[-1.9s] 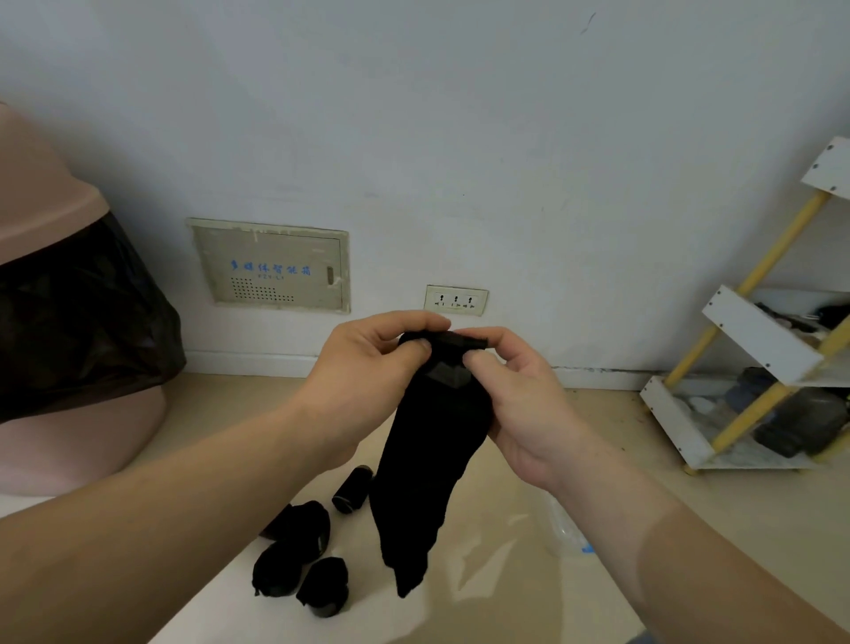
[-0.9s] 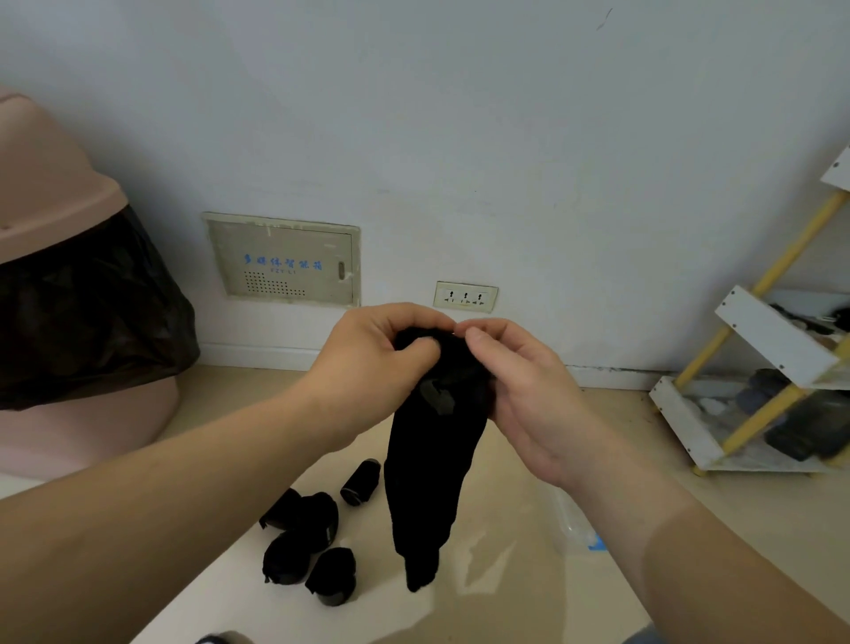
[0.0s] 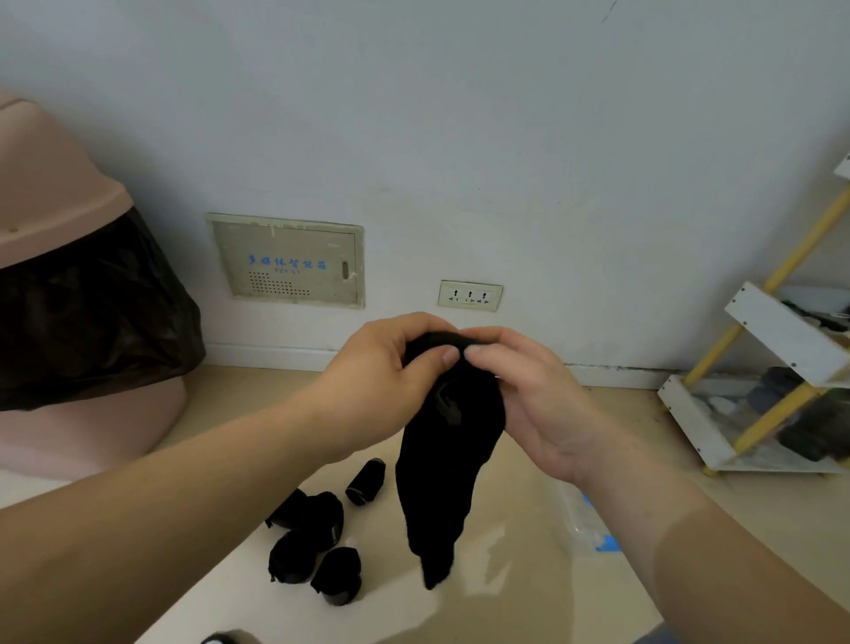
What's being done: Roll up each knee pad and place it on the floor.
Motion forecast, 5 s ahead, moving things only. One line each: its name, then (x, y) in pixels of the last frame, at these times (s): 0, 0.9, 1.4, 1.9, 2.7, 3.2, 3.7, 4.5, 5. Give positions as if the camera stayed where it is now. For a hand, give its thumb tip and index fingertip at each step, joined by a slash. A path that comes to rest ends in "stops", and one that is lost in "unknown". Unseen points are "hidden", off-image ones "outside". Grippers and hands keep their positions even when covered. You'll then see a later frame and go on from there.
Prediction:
black knee pad: (445, 445) (432, 444) (437, 461) (442, 468) (419, 467) (425, 458) (426, 448) (446, 471) (437, 430)
left hand: (446, 351)/(467, 345) (446, 337)/(455, 340) (457, 339)/(455, 334) (443, 348)/(448, 347) (461, 341)/(457, 319) (432, 374)/(440, 331) (430, 336)/(436, 336) (417, 317)/(445, 366) (451, 343)/(440, 326)
right hand: (464, 352)/(451, 341) (464, 349)/(452, 330) (486, 325)/(442, 334) (459, 342)/(442, 355) (476, 317)/(428, 337) (445, 351)/(441, 361) (442, 357)/(440, 327) (438, 359)/(435, 341) (467, 316)/(405, 347)

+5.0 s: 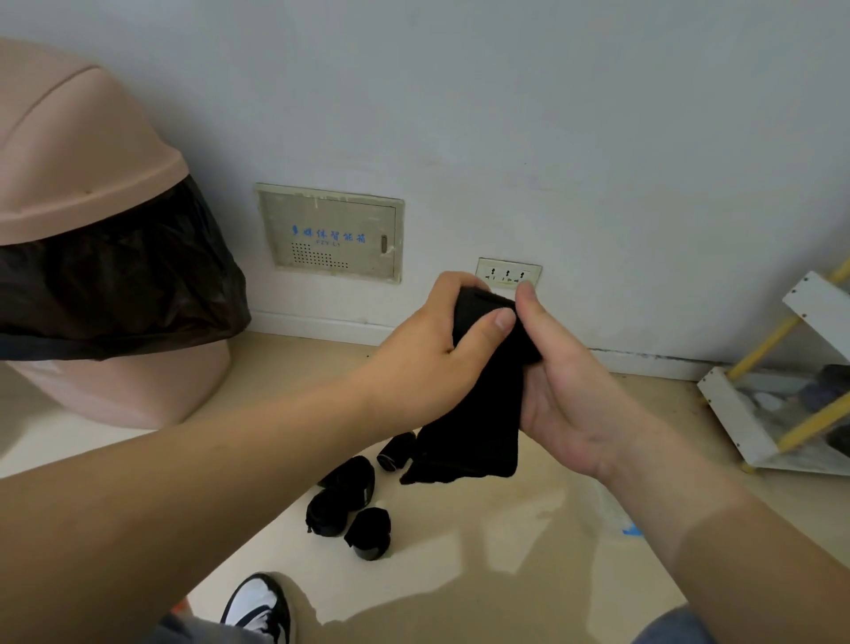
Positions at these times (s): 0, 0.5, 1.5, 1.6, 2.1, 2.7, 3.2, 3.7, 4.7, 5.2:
black knee pad: (485, 396) (490, 403) (486, 371) (484, 379) (482, 342) (436, 348) (476, 376) (476, 376) (519, 398) (492, 436)
left hand: (504, 311)/(492, 295) (480, 304)/(485, 337) (489, 356)/(484, 352) (490, 359)/(492, 369) (474, 344)/(454, 344) (472, 328)/(427, 333) (468, 382)/(445, 351) (456, 374)/(458, 353) (571, 396)/(538, 404) (513, 447)/(495, 432)
right hand: (521, 285)/(455, 314) (487, 365)/(490, 316) (525, 304)/(486, 328) (519, 306)/(485, 334) (491, 327)/(509, 316) (451, 344)/(472, 340) (470, 388)/(456, 357) (451, 389)/(481, 357) (502, 430)/(530, 378) (485, 471)/(496, 431)

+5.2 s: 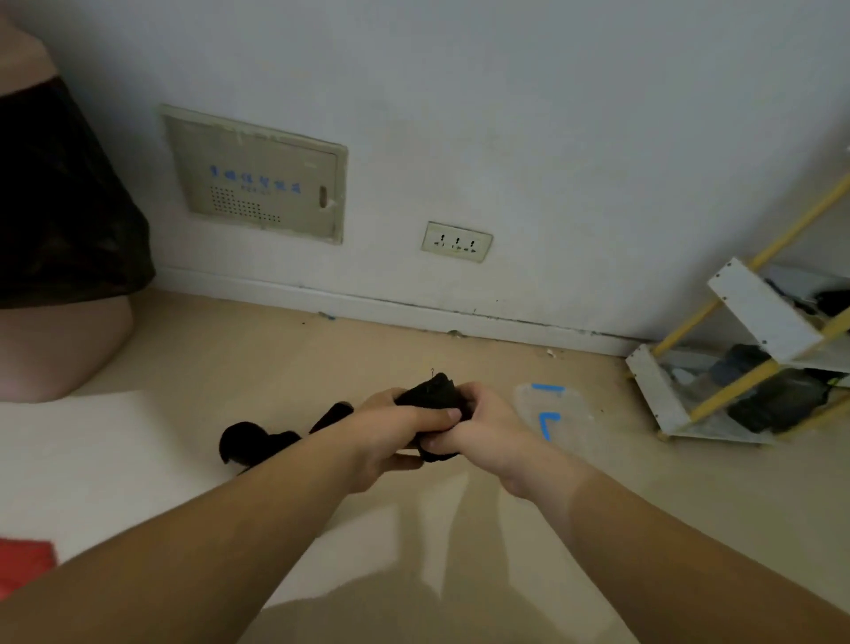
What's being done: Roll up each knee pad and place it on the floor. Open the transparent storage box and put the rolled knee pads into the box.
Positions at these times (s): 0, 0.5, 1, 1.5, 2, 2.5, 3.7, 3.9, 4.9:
black knee pad: (436, 412) (397, 454) (364, 472) (333, 489) stops
transparent storage box with blue latches: (560, 433) (560, 433) (560, 433) (560, 433) (433, 448) (423, 474) (435, 548) (433, 539) (430, 499)
transparent lid with blue handle: (559, 425) (559, 425) (559, 425) (559, 425) (433, 436) (423, 463) (437, 532) (434, 523) (430, 489)
left hand: (458, 424)/(439, 407) (406, 458)/(388, 443) (371, 491)/(365, 466) (476, 483)/(472, 474) (377, 444)/(388, 472) (392, 480)/(377, 477) (403, 494)/(405, 473) (395, 486)/(389, 478) (392, 466)/(374, 481)
right hand: (426, 450)/(440, 406) (404, 473)/(415, 440) (472, 459)/(476, 452) (519, 478)/(538, 473) (390, 494)/(411, 485) (455, 494)/(490, 495) (484, 475)/(480, 492) (511, 474)/(503, 505) (466, 459)/(467, 461)

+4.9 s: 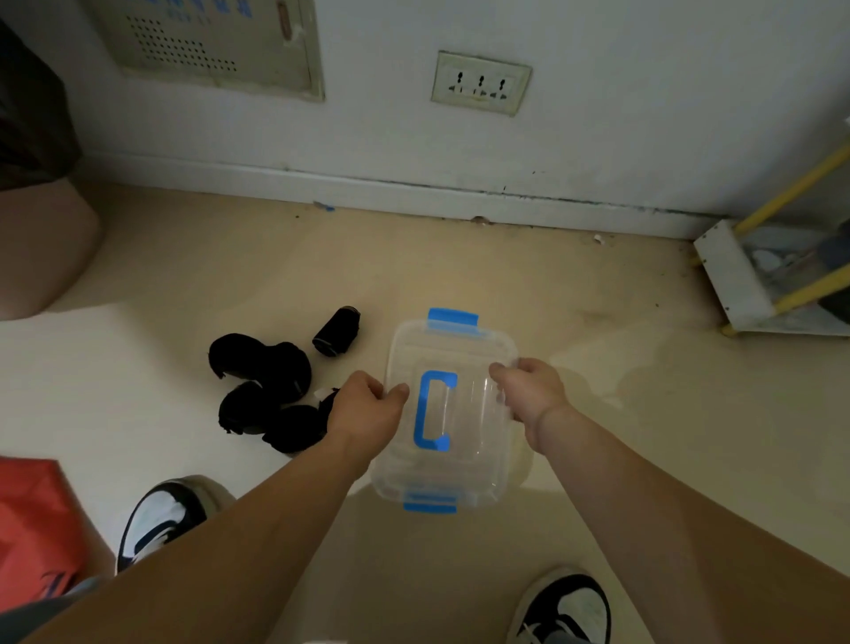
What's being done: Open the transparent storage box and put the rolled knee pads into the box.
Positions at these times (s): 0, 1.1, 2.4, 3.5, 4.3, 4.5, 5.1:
black knee pad: (328, 405) (328, 405) (328, 405) (328, 405) (321, 396) (328, 355) (470, 362)
black knee pad: (294, 429) (294, 429) (294, 429) (294, 429) (309, 427) (312, 411) (445, 357)
transparent storage box with blue latches: (446, 418) (432, 426) (449, 397) stops
transparent lid with blue handle: (445, 410) (443, 404) (604, 372) (547, 398) stops
left hand: (401, 380)/(382, 398) (430, 350)/(405, 356) (494, 376)/(487, 335) (324, 446)/(344, 437) (295, 450)/(307, 407) (326, 421)/(304, 401) (453, 369)/(440, 341)
right hand: (491, 369)/(493, 371) (480, 380)/(484, 391) (657, 414)/(644, 416) (361, 399)/(356, 393) (318, 410)/(326, 380) (320, 374)/(332, 335) (470, 373)/(461, 337)

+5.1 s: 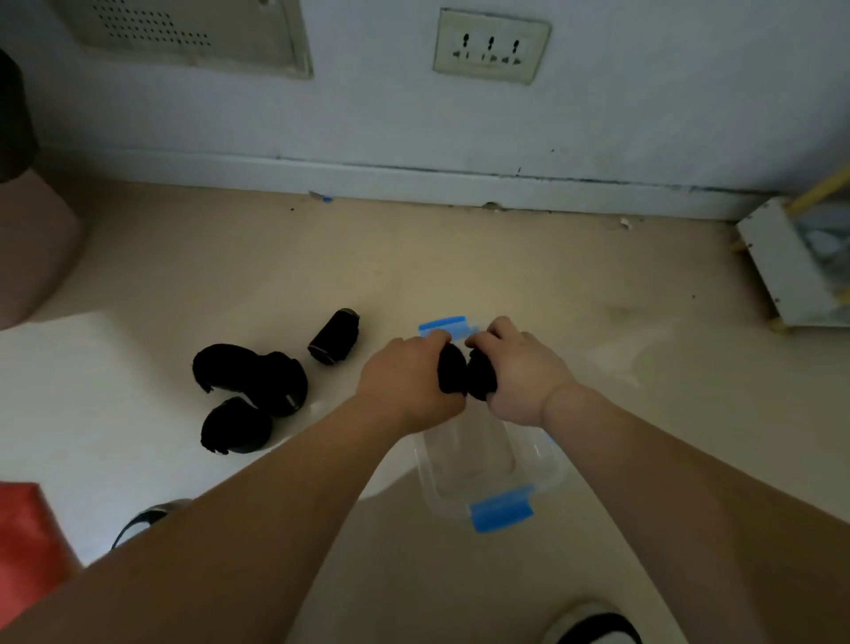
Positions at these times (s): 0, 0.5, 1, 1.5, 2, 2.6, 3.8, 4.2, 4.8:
black knee pad: (481, 373) (460, 377) (466, 370) (475, 364) stops
black knee pad: (333, 336) (333, 336) (333, 336) (333, 336) (329, 337) (327, 361) (469, 416) (461, 418) (480, 406)
black knee pad: (236, 425) (236, 425) (236, 425) (236, 425) (241, 418) (284, 432) (453, 418) (444, 424) (433, 413)
black knee pad: (452, 369) (437, 374) (427, 367) stops
left hand: (460, 385)/(445, 351) (409, 389)/(427, 365) (421, 415)/(426, 412) (329, 364)/(335, 353) (261, 418)/(238, 386) (291, 444)/(272, 419) (447, 421)/(448, 393) (442, 425)/(438, 408) (304, 367)/(306, 346)
right hand: (481, 387)/(470, 344) (471, 395)/(469, 360) (477, 381)/(473, 312) (398, 353)/(386, 313) (333, 380)/(319, 329) (312, 380)/(331, 332) (476, 417)/(470, 400) (476, 413)/(468, 407) (369, 366)/(358, 350)

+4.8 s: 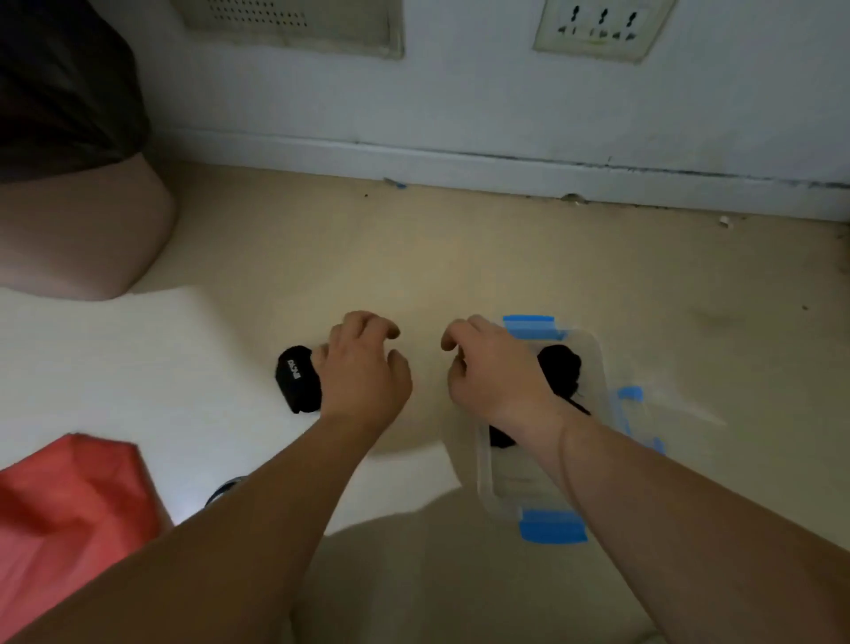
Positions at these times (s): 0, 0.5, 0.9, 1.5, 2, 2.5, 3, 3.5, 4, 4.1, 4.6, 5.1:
black knee pad: (299, 378) (328, 376) (327, 417) (473, 382) (528, 455) (535, 485) (529, 471) (527, 470) (527, 477) stops
black knee pad: (355, 366) (356, 367) (371, 389) (556, 428) (595, 479) (574, 481) (561, 472) (555, 468) (568, 468) stops
transparent lid with blue handle: (651, 418) (651, 418) (651, 418) (651, 418) (651, 418) (651, 418) (651, 418) (651, 418) (651, 418) (651, 418) (668, 393) (641, 280)
left hand: (391, 356)/(392, 335) (330, 384)/(324, 350) (335, 415)/(309, 398) (497, 355)/(475, 354) (558, 435)/(539, 419) (564, 467)/(547, 463) (535, 477)/(531, 456) (520, 461)/(518, 461) (523, 416)/(515, 422) (514, 431)/(511, 435) (513, 432)/(512, 437) (535, 363)/(531, 379)
right hand: (458, 361)/(446, 343) (349, 391)/(353, 331) (358, 411)/(380, 368) (552, 450)/(537, 403) (603, 469)/(580, 464) (568, 470)/(561, 448) (573, 465)/(564, 442) (578, 464)/(572, 461) (635, 469)/(636, 477) (628, 482)/(623, 489) (644, 444)/(654, 449) (702, 302)/(739, 328)

